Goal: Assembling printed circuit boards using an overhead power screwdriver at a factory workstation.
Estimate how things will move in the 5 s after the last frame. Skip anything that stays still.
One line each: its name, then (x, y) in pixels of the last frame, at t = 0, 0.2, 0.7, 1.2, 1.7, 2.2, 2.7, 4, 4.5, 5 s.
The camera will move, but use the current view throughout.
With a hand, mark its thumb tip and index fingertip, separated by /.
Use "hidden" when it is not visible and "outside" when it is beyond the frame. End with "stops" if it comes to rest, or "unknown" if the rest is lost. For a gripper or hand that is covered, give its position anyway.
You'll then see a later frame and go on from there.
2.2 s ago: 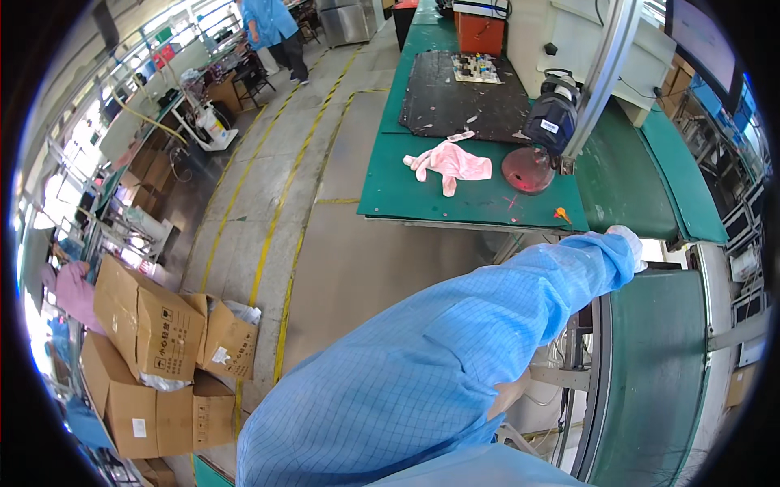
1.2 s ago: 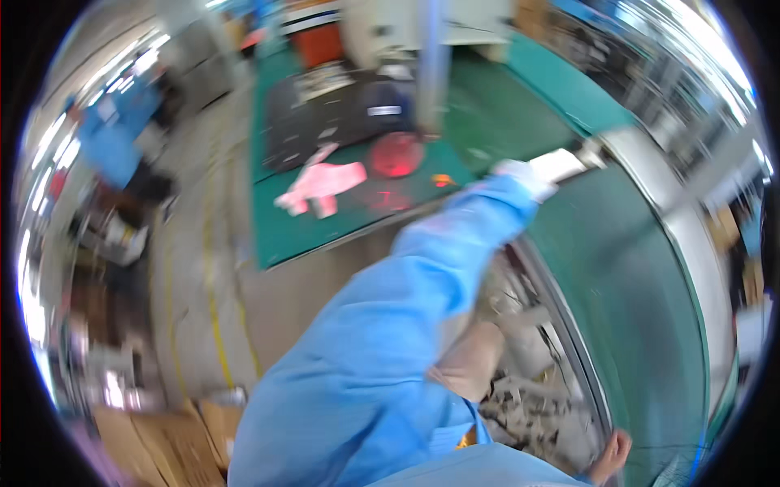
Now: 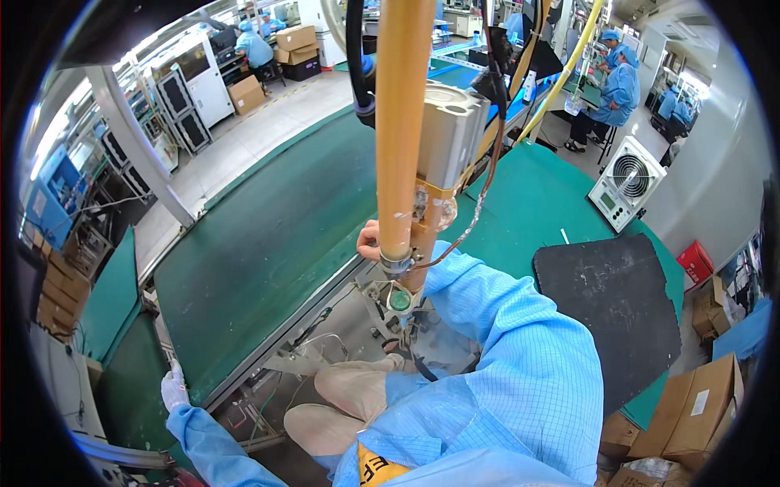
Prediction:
left hand: (173, 362)/(180, 379) (172, 359)/(180, 379) (172, 360)/(181, 380) (171, 361)/(179, 380) (171, 362)/(178, 380) (171, 361)/(178, 380) (170, 361)/(178, 379) (170, 359)/(177, 378) (169, 367)/(176, 382) (169, 361)/(165, 367)
right hand: (351, 247)/(357, 247) (350, 242)/(362, 245) (355, 248)/(365, 247) (353, 248)/(366, 242) (352, 250)/(356, 231) (352, 247)/(360, 246) (352, 245)/(361, 244) (368, 249)/(367, 235) (385, 174)/(386, 169) (450, 132)/(460, 126)

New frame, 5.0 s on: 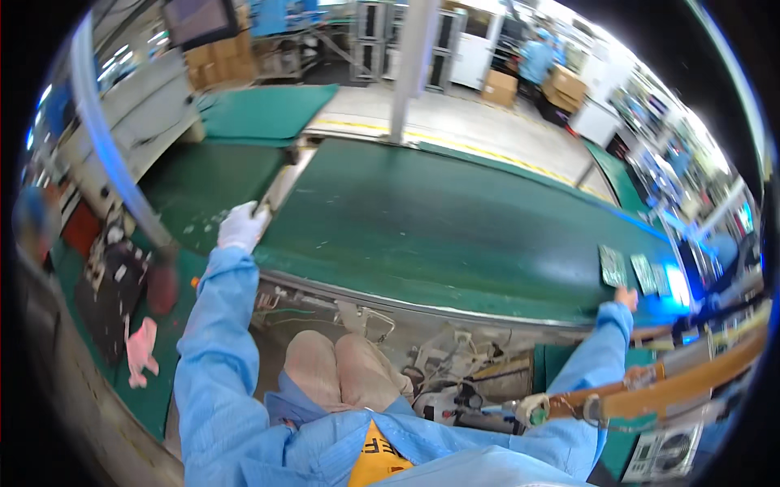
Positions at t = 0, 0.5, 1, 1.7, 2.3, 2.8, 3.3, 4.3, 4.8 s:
cream and green circuit board: (612, 265) (602, 260) (593, 254) (433, 273) (236, 302) (182, 322) (179, 315) (230, 330) (246, 338)
left hand: (261, 210)/(251, 208) (255, 215)/(246, 222) (329, 208)/(317, 200) (467, 275)/(472, 241) (219, 325)/(225, 300) (155, 341)/(164, 329) (152, 335)/(160, 323) (210, 339)/(223, 321) (245, 340)/(261, 318)
right hand: (619, 283)/(627, 286) (618, 270)/(619, 274) (601, 254)/(598, 258) (483, 258)/(488, 254) (509, 276)/(504, 272) (506, 277)/(504, 274) (507, 278)/(506, 274) (613, 339)/(603, 319) (596, 393)/(575, 377)

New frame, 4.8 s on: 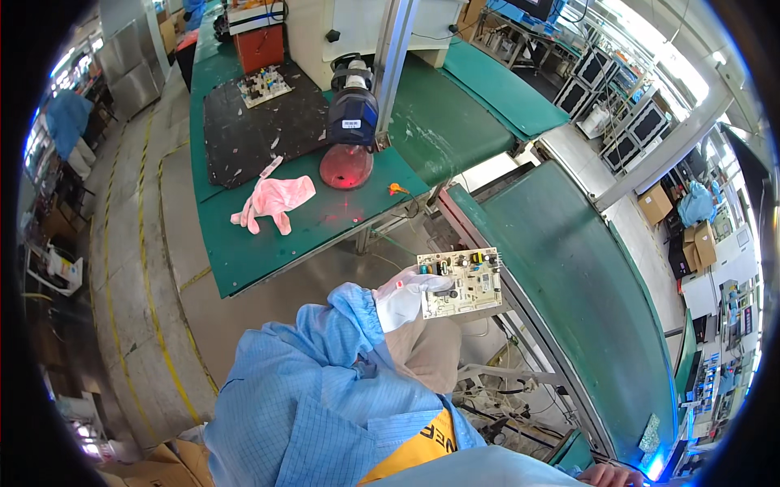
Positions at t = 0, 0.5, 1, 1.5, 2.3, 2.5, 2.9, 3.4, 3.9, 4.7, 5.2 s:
cream and green circuit board: (459, 282) (476, 293) (503, 308) (529, 327) (529, 337) (524, 348) (533, 344) (533, 351) (536, 352) (522, 348) (518, 355)
tan dispensing tool with blue nozzle: hidden (614, 425) (631, 381) (632, 363) (630, 362) (629, 370) (627, 353) (623, 352) (621, 351) (628, 345) (628, 344)
left hand: (451, 281)/(466, 271) (468, 298)/(479, 289) (482, 311)/(496, 310) (506, 335)/(524, 334) (515, 358)/(531, 329) (523, 359)/(546, 321) (518, 360)/(533, 333) (518, 370)/(530, 343) (522, 376)/(534, 343) (491, 366)/(514, 352) (487, 369)/(516, 355)
right hand: (620, 476)/(621, 457) (636, 409)/(630, 404) (658, 353)/(653, 358) (654, 352)/(645, 333) (656, 357)/(644, 330) (649, 366)/(642, 345) (654, 351)/(639, 334) (648, 355)/(633, 334) (643, 353)/(632, 335) (653, 350)/(637, 330) (645, 343)/(634, 331)

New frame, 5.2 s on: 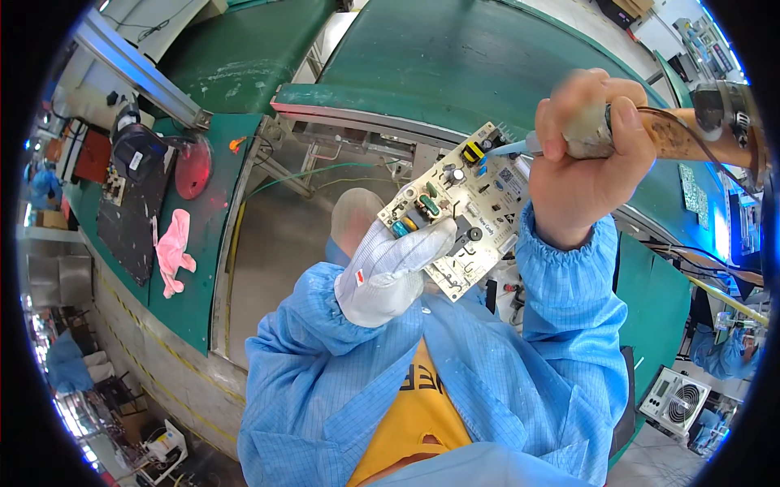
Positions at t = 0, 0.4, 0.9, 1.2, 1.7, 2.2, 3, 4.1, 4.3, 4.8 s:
cream and green circuit board: (461, 212) (460, 211) (454, 208) (454, 209) (450, 203) (439, 195) (388, 136) (221, 65) stops
cream and green circuit board: (689, 189) (689, 189) (689, 189) (689, 189) (689, 189) (689, 189) (689, 189) (689, 189) (715, 153) (723, 151)
tan dispensing tool with blue nozzle: (591, 131) (599, 129) (598, 131) (598, 131) (606, 134) (603, 140) (642, 149) (620, 367) stops
left hand: (437, 249)/(451, 217) (430, 247)/(446, 215) (427, 260)/(435, 218) (432, 262)/(433, 219) (423, 244)/(423, 202) (423, 239)/(416, 194) (377, 165)/(382, 134) (443, 87)/(443, 55) (454, 92)/(457, 63) (453, 94)/(456, 67)
right hand: (631, 108)/(596, 95) (654, 114)/(600, 92) (642, 108)/(601, 100) (634, 111)/(599, 103) (654, 121)/(604, 102) (642, 124)/(602, 109) (708, 184)/(651, 108) (660, 173)/(665, 179) (672, 200)/(682, 200) (678, 191)/(681, 189)

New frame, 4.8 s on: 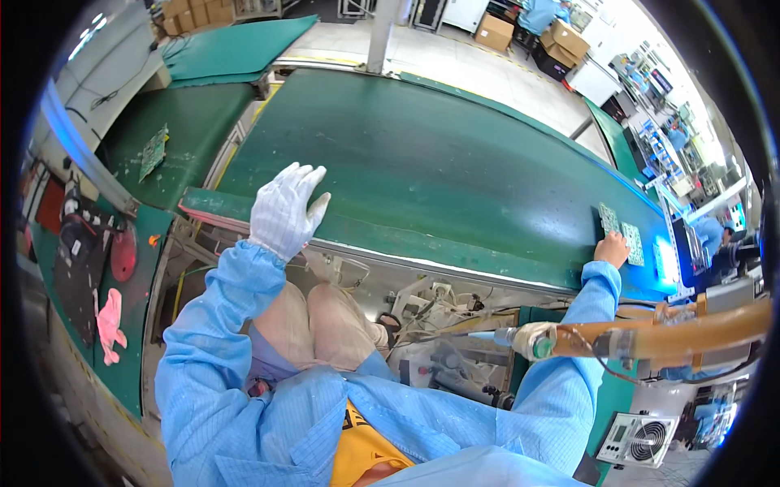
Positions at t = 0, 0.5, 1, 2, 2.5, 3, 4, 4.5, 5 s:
cream and green circuit board: (609, 223) (504, 162) (275, 258) (122, 295) (119, 288) (119, 283) (114, 362) (129, 357) (162, 363)
tan dispensing tool with blue nozzle: (535, 341) (535, 341) (535, 341) (577, 282) (576, 282) (564, 275) (460, 211) (450, 215) (449, 217)
left hand: (323, 196)/(321, 170) (435, 254)/(434, 213) (379, 220)/(390, 192) (123, 308)/(124, 295) (109, 299)/(115, 286) (110, 300)/(112, 283) (243, 293)/(260, 255) (266, 311)/(274, 251) (288, 331)/(294, 278)
right hand: (607, 239)/(610, 236) (557, 163)/(556, 170) (412, 252)/(412, 254) (588, 292)/(566, 249) (585, 294)/(562, 257) (570, 281)/(545, 257) (424, 211)/(382, 212) (396, 223)/(352, 215) (369, 236)/(333, 221)

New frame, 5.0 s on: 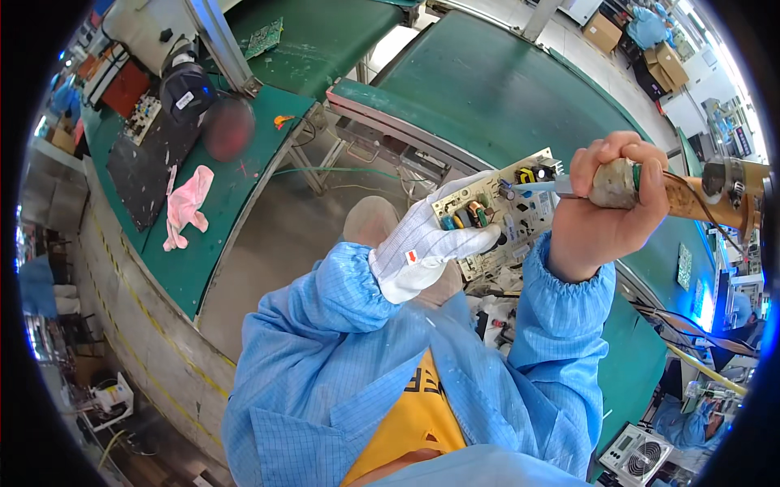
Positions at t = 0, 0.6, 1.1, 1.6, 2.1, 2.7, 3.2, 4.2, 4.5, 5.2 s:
cream and green circuit board: (500, 213) (499, 219) (485, 218) (487, 227) (481, 222) (481, 226) (469, 211) (438, 156) (308, 30) (278, 51)
tan dispensing tool with blue nozzle: (617, 183) (616, 188) (620, 180) (616, 178) (624, 180) (622, 178) (624, 189) (638, 191) (651, 233) hidden
left hand: (494, 233)/(495, 188) (492, 236)/(496, 194) (461, 243)/(472, 211) (466, 263)/(475, 222) (463, 256)/(469, 212) (454, 263)/(465, 221) (449, 249)/(463, 210) (412, 181)/(417, 157) (321, 44)/(301, 27) (486, 93)/(484, 63)
right hand: (658, 168)/(631, 150) (664, 181)/(627, 156) (666, 175)/(634, 151) (653, 168)/(627, 152) (670, 177)/(632, 155) (669, 175)/(629, 152) (670, 191)/(636, 163) (682, 200)/(649, 164) (692, 250)/(666, 213) (680, 218)/(668, 212)

